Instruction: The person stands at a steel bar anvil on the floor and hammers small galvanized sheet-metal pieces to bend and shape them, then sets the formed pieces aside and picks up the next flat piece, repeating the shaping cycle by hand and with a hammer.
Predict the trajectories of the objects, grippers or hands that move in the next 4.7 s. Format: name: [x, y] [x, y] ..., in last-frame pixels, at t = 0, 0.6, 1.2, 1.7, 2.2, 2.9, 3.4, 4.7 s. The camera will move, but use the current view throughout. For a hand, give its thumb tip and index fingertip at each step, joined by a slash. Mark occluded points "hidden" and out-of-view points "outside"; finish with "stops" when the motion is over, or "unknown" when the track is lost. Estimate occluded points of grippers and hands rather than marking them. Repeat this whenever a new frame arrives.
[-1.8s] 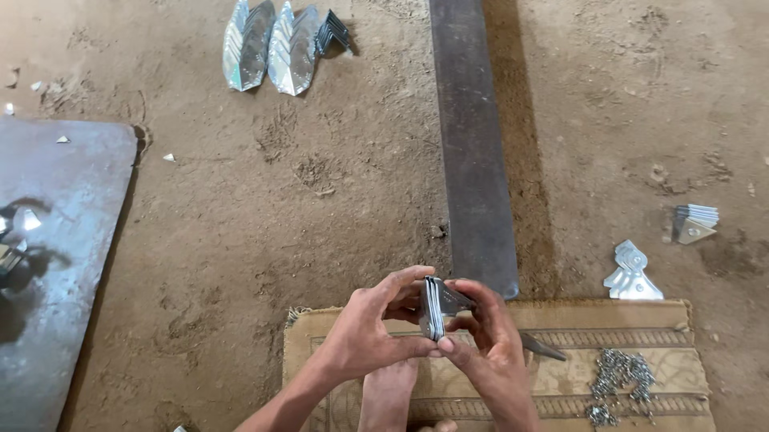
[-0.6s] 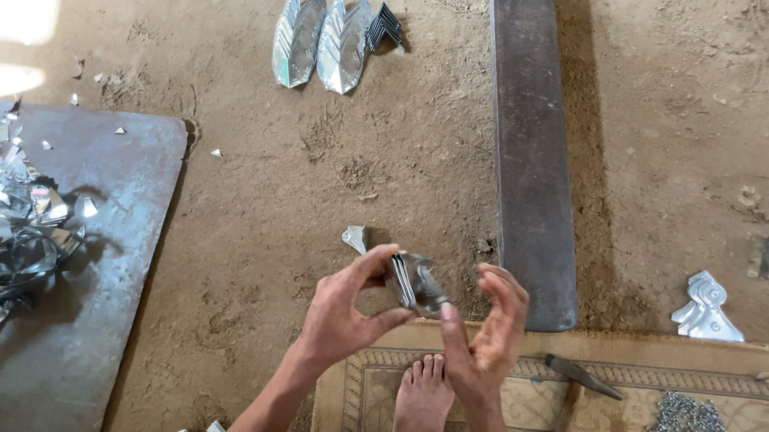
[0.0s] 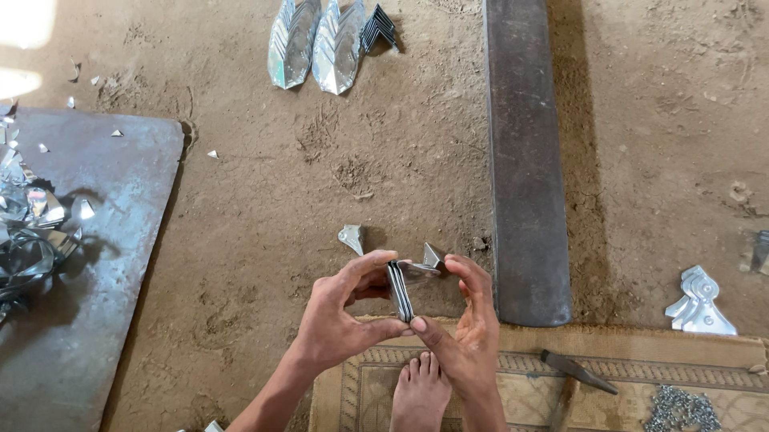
stack of nested metal corner pieces: [402, 289] [394, 298] [393, 299] [364, 293] [373, 305] [372, 295] [380, 198] [348, 135]
left hand: [409, 332]/[393, 251] [399, 345]/[378, 260] [378, 345]/[380, 266] [386, 317]/[388, 275] [376, 356]/[371, 247] [362, 344]/[375, 268] [379, 246]/[376, 178] [353, 224]/[351, 81]
right hand: [414, 320]/[451, 264] [426, 314]/[435, 284] [458, 308]/[464, 305] [432, 310]/[434, 313] [397, 327]/[407, 305] [414, 291]/[412, 276] [398, 240]/[453, 165] [470, 238]/outside

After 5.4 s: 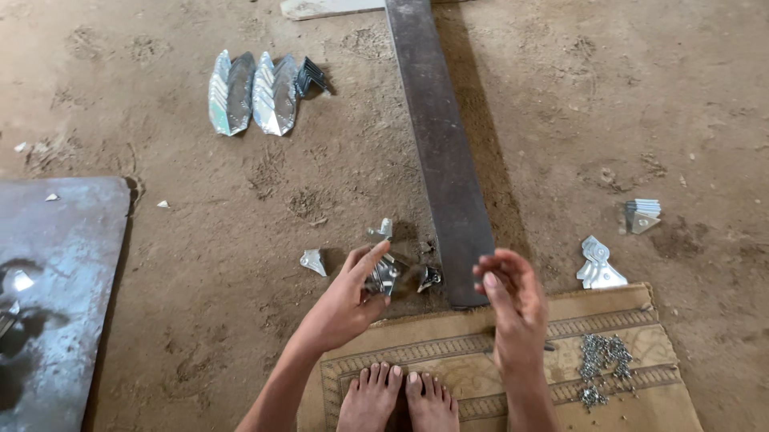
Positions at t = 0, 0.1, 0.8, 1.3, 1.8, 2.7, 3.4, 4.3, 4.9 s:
stack of nested metal corner pieces: [382, 276] [383, 284] [413, 280] [413, 277] [422, 272] [416, 332] [431, 335] [419, 338] [372, 327]
left hand: [392, 299]/[388, 238] [395, 316]/[385, 247] [426, 317]/[421, 236] [427, 311]/[419, 238] [439, 310]/[424, 238] [412, 314]/[424, 311] [420, 324]/[424, 304] [413, 315]/[429, 309] [371, 300]/[383, 291]
right hand: [482, 277]/[489, 253] [468, 296]/[471, 271] [443, 299]/[476, 255] [423, 301]/[449, 244] [437, 283]/[451, 242] [431, 312]/[430, 300] [455, 318]/[455, 312] [438, 319]/[441, 312] [458, 316]/[460, 312]

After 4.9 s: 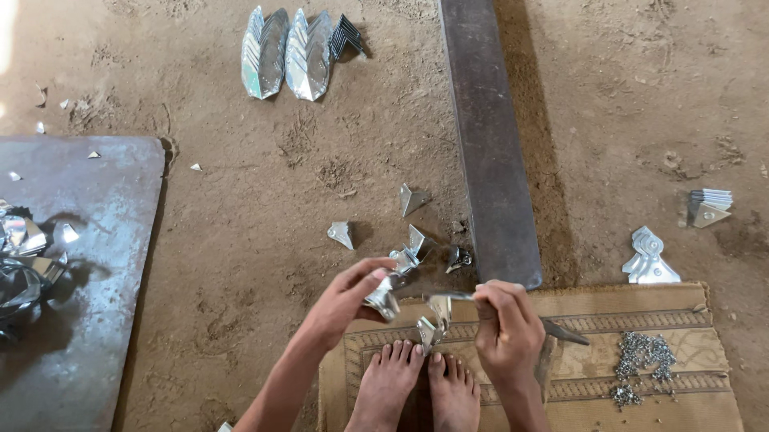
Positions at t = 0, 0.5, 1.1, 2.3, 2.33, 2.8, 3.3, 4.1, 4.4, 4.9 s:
hammer with wooden handle: [548, 358] [548, 358] [548, 358] [548, 358] [548, 358] [562, 352] [581, 294] [555, 315] [563, 294] [563, 294]
folded metal corner piece: hidden hidden [443, 261] [512, 233] [511, 232] [525, 240] [523, 222] [503, 186] [544, 184] [544, 165]
left hand: [384, 271]/[397, 263] [375, 297]/[368, 275] [434, 273]/[436, 253] [503, 244]/[500, 226] [501, 242]/[497, 220] [514, 232]/[521, 225] [514, 214]/[523, 205] [495, 182]/[508, 185] [534, 178]/[556, 161] [512, 165]/[543, 152]
right hand: [475, 294]/[477, 290] [423, 325]/[429, 309] [613, 356]/[631, 350] [527, 305]/[528, 299] [525, 295]/[526, 289] [548, 405]/[569, 408] [566, 362]/[560, 370] [542, 381]/[548, 382] [624, 333]/[635, 320] [639, 329]/[640, 323]

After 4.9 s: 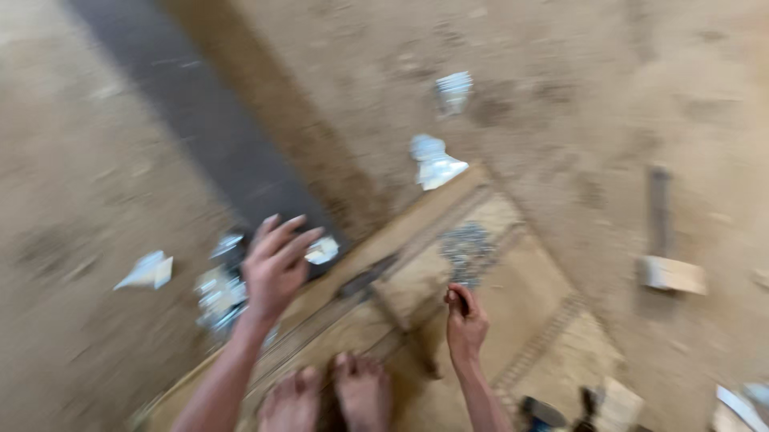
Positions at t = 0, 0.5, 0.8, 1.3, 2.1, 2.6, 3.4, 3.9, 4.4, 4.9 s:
hammer with wooden handle: [388, 310] [371, 292] [395, 290] [399, 292] [406, 276] [390, 299] stops
folded metal corner piece: [321, 250] [304, 240] [300, 235] [298, 230] [292, 227] [109, 311] [71, 307] [104, 300] [104, 303] [103, 306]
folded metal corner piece: hidden hidden hidden hidden hidden hidden [267, 215] [272, 222] [272, 222] [323, 241]
left hand: [303, 245]/[318, 229] [295, 230]/[302, 212] [294, 230]/[301, 214] [295, 229]/[305, 212] [300, 221]/[308, 206] [102, 312]/[108, 285] [281, 246]/[273, 228] [98, 296]/[95, 288] [156, 298]/[144, 261] [302, 233]/[308, 218]
right hand: [451, 289]/[451, 282] [374, 310]/[383, 293] [422, 344]/[419, 348] [418, 338]/[418, 335] [405, 320]/[413, 314] [455, 276]/[468, 268] [458, 277]/[453, 283] [451, 282]/[444, 296] [448, 317]/[450, 305] [378, 304]/[391, 281]

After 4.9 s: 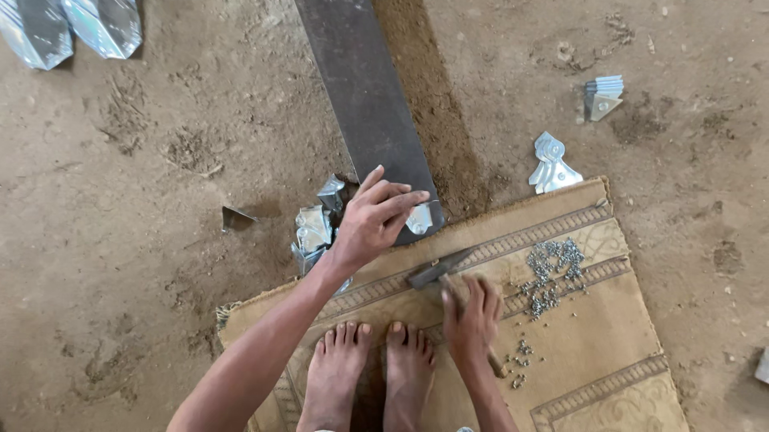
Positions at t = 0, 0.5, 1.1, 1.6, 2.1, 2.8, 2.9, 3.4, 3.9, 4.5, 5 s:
hammer with wooden handle: [454, 292] [521, 320] [481, 285] [462, 287] [430, 291] [430, 291] [430, 291] [430, 291] [444, 305] [504, 313] [621, 343]
folded metal corner piece: [419, 218] [422, 218] [422, 215] [423, 217] [412, 212] [419, 204] [421, 212] [417, 199] [422, 210] stops
left hand: [407, 206]/[418, 194] [412, 211]/[426, 199] [410, 209]/[426, 198] [412, 209]/[426, 198] [413, 193]/[430, 172] [413, 199]/[418, 181] [416, 202]/[421, 185] [412, 190]/[412, 172] [414, 199]/[422, 187] [417, 206]/[427, 195] [416, 205]/[425, 196]
right hand: [448, 293]/[467, 276] [510, 372]/[502, 361] [474, 328]/[479, 326] [546, 386]/[565, 380] [512, 311]/[514, 308] [423, 248]/[434, 235] [434, 288]/[450, 273] [434, 241]/[438, 227] [465, 329]/[477, 318] [483, 338]/[488, 331] [528, 349]/[536, 343]

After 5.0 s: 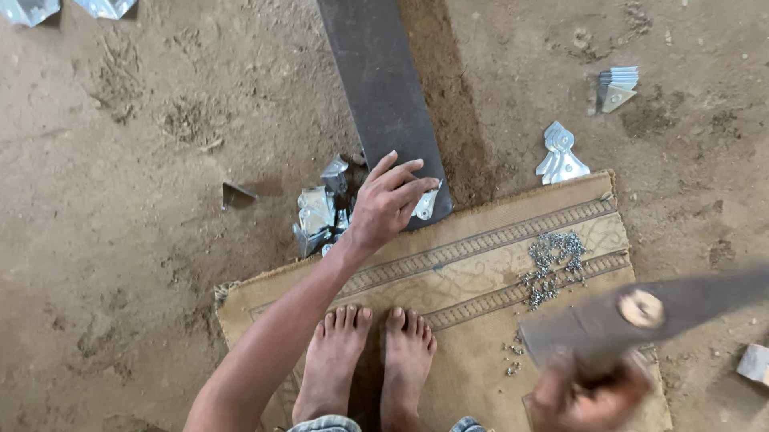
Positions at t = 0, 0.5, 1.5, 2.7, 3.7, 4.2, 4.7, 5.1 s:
hammer with wooden handle: [619, 336] [614, 408] [425, 278] [498, 280] [453, 292] stops
folded metal corner piece: [236, 194] [236, 194] [236, 194] [236, 194] [236, 194] [239, 197] [209, 204] [183, 211]
folded metal corner piece: [425, 202] [422, 201] [429, 180] [424, 207] [291, 200] [239, 197] [208, 205] [183, 211]
folded metal corner piece: hidden hidden [332, 179] [332, 179] [332, 179] [332, 179] [332, 179] [345, 164]
left hand: [421, 192]/[432, 183] [419, 192]/[429, 182] [414, 182]/[419, 158] [414, 201]/[433, 188] [246, 226]/[266, 178] [226, 190]/[233, 181] [261, 211]/[247, 177] [340, 166]/[332, 164]
right hand: [525, 339]/[532, 333] [511, 331]/[515, 326] [436, 235]/[441, 230] [480, 324]/[482, 326] [459, 323]/[447, 334] [453, 324]/[445, 335] [507, 310]/[516, 308] [520, 307]/[528, 315]

